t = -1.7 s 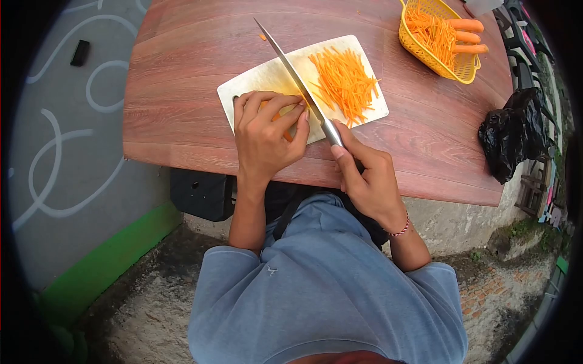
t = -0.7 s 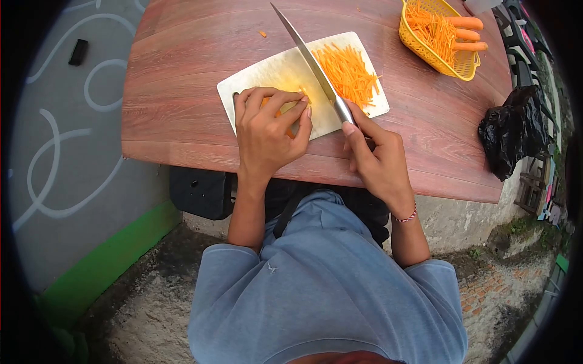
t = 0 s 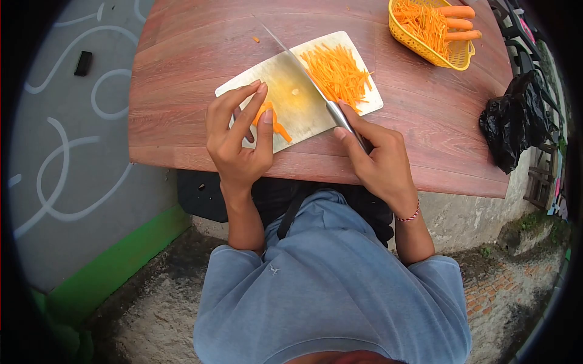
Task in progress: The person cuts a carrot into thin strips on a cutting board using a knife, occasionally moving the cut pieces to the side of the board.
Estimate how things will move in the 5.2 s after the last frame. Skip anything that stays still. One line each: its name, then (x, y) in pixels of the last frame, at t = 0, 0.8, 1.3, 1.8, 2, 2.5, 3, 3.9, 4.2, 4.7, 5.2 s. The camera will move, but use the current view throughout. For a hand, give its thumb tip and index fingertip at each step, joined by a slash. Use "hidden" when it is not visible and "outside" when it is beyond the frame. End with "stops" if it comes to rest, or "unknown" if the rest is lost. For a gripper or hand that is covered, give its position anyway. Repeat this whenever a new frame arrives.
steel kitchen knife: (320, 93) (323, 100) (318, 101) (306, 112) (305, 112) (311, 110) (314, 104) (309, 107) (307, 108) (298, 99) (319, 95)
flat carrot slice: (259, 116) hidden hidden (259, 116) (259, 116) (271, 111) (292, 100) (300, 102) stops
left hand: (263, 110)/(265, 88) (347, 119)/(337, 85) (308, 99)/(305, 81) (268, 127)/(258, 108) (264, 124)/(258, 111) (259, 113)/(262, 104) (293, 108)/(284, 91) (297, 112)/(293, 102) stops
right hand: (338, 132)/(339, 106) (348, 151)/(346, 121) (349, 154)/(347, 123) (336, 156)/(336, 131) (334, 157)/(334, 133) (337, 156)/(338, 133) (342, 151)/(341, 129) (335, 151)/(331, 127) (333, 154)/(331, 131) (318, 140)/(321, 119) (344, 138)/(344, 119)

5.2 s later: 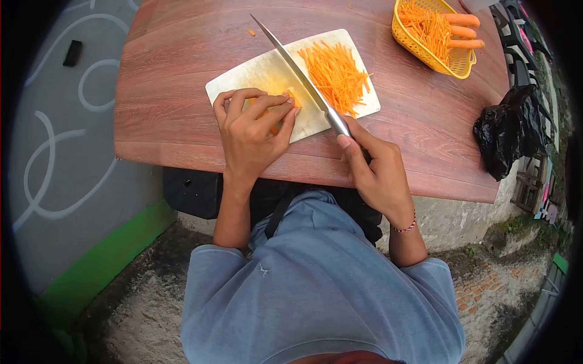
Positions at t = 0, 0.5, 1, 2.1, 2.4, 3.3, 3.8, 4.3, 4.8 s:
steel kitchen knife: (316, 96) (305, 114) (284, 91) (300, 111) (285, 92) (299, 112) (296, 104) (301, 110) (283, 98)
right hand: (341, 142)/(341, 121) (328, 157)/(329, 132) (306, 137)/(312, 112) (324, 158)/(328, 131) (310, 138)/(314, 113) (325, 161)/(329, 133) (323, 151)/(328, 125) (329, 152)/(328, 129) (305, 144)/(311, 116)

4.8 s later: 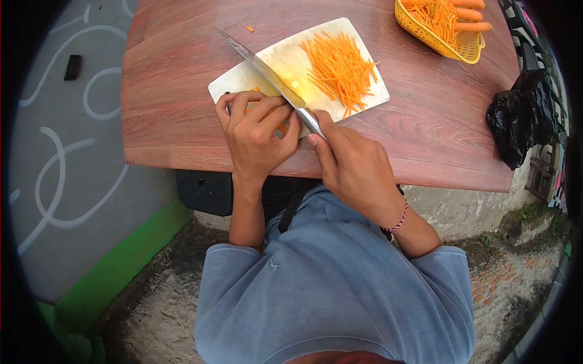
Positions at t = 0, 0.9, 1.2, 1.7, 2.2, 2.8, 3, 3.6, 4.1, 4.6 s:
steel kitchen knife: (286, 94) (308, 109) (292, 100) (312, 97) (307, 111) (294, 94) (313, 99) (308, 110) (310, 112) (296, 95)
right hand: (313, 140)/(317, 110) (336, 154)/(336, 130) (319, 147)/(323, 118) (339, 142)/(339, 120) (333, 157)/(334, 132) (320, 136)/(322, 112) (338, 145)/(337, 121) (338, 156)/(336, 131) (339, 155)/(336, 131) (327, 136)/(327, 116)

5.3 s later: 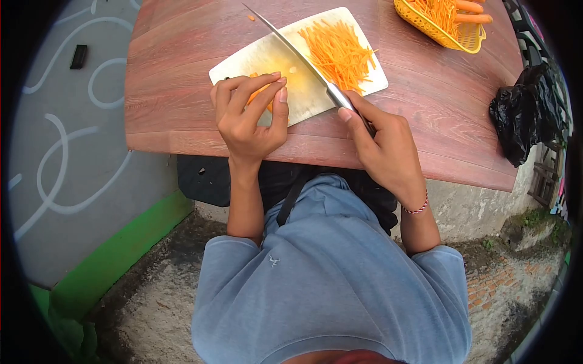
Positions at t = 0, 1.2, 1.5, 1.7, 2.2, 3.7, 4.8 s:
steel kitchen knife: (316, 73) (319, 86) (308, 96) (322, 74) (310, 86) stops
flat carrot slice: hidden hidden (260, 93) (260, 93) (262, 94) (294, 89) (296, 90)
left hand: (278, 93)/(279, 82) (327, 104)/(317, 54) (246, 93)/(235, 73) (251, 103)/(246, 86) (252, 102)/(251, 94) (290, 107)/(294, 95) (293, 110)/(294, 94)
right hand: (342, 116)/(344, 102) (348, 140)/(352, 109) (341, 142)/(336, 123) (351, 117)/(347, 99) (339, 128)/(334, 106) (334, 132)/(331, 110) (333, 128)/(332, 111)

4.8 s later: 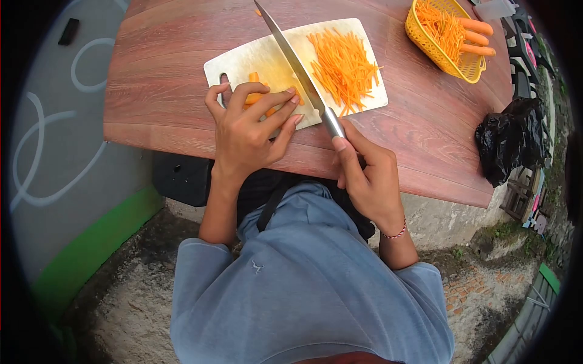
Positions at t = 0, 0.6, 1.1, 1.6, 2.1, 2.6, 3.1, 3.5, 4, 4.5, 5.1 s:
steel kitchen knife: (315, 96) (308, 110) (309, 98) (309, 104) (293, 85) (315, 96) (311, 111) (295, 81) (320, 84) (306, 83) (308, 98)
right hand: (334, 142)/(333, 123) (325, 162)/(331, 135) (330, 147)/(330, 127) (330, 154)/(328, 132) (308, 135)/(316, 109) (332, 147)/(332, 126) (330, 161)/(333, 138) (314, 132)/(318, 110) (334, 134)/(335, 113) (325, 131)/(327, 110) (326, 144)/(325, 124)

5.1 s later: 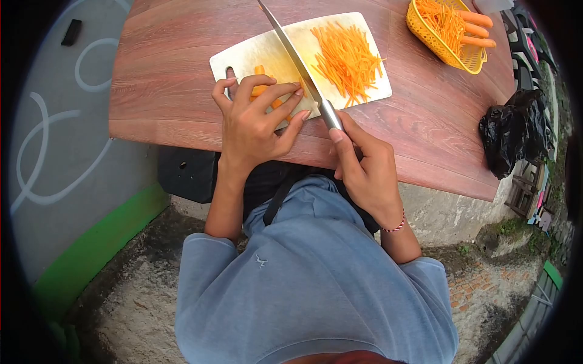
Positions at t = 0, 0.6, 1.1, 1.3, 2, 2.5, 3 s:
steel kitchen knife: (313, 88) (309, 90) (308, 89) (307, 91) (329, 87) (306, 95) (326, 86)
left hand: (300, 112)/(300, 97) (301, 113)/(299, 96) (300, 114)/(298, 97) (302, 114)/(297, 99) (302, 112)/(298, 97) (287, 107)/(288, 94) (258, 96)/(262, 86)
right hand: (332, 134)/(330, 114) (332, 135)/(330, 115) (331, 135)/(331, 115) (327, 136)/(330, 114) (348, 131)/(348, 114) (328, 141)/(328, 119) (350, 132)/(349, 113)

